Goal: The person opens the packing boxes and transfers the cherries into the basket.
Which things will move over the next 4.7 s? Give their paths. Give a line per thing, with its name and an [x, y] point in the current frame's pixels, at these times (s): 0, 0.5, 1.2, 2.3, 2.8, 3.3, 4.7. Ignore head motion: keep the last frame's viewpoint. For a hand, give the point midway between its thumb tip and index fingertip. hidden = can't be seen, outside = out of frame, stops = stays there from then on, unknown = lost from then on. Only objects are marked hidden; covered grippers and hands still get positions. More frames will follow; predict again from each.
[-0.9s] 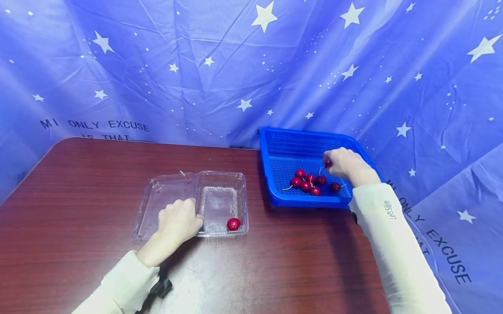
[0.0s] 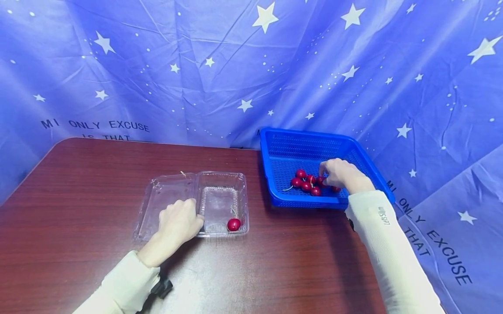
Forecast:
red cherry: [327, 182] [326, 194] stops
right hand: [329, 180] [331, 178] [330, 172] [298, 148] [269, 152] [248, 166] [229, 216]

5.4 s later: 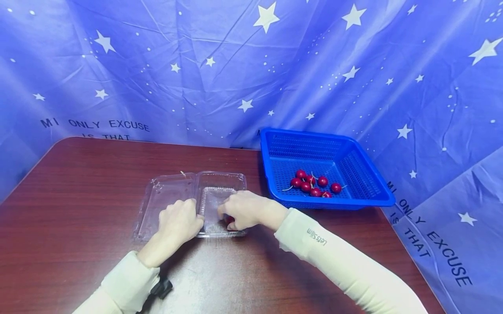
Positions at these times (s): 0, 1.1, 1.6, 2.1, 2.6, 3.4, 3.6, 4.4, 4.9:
red cherry: [231, 223] [225, 221] [223, 220] [221, 221] [223, 216] [234, 183] [240, 175] [270, 146] [290, 143]
right hand: [233, 225] [230, 228] [229, 227] [225, 227] [224, 220] [234, 187] [239, 178] [270, 148] [291, 143]

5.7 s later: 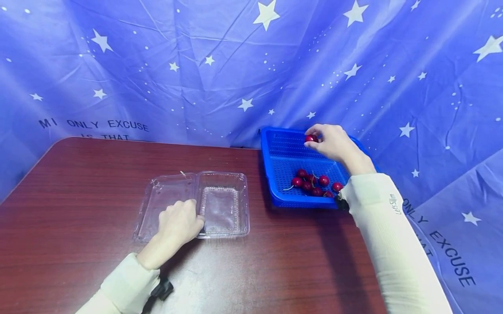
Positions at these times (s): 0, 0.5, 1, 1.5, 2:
red cherry: [311, 140] [325, 146] [332, 160] [328, 167] hidden
right hand: [313, 139] [328, 146] [336, 161] [332, 169] unknown

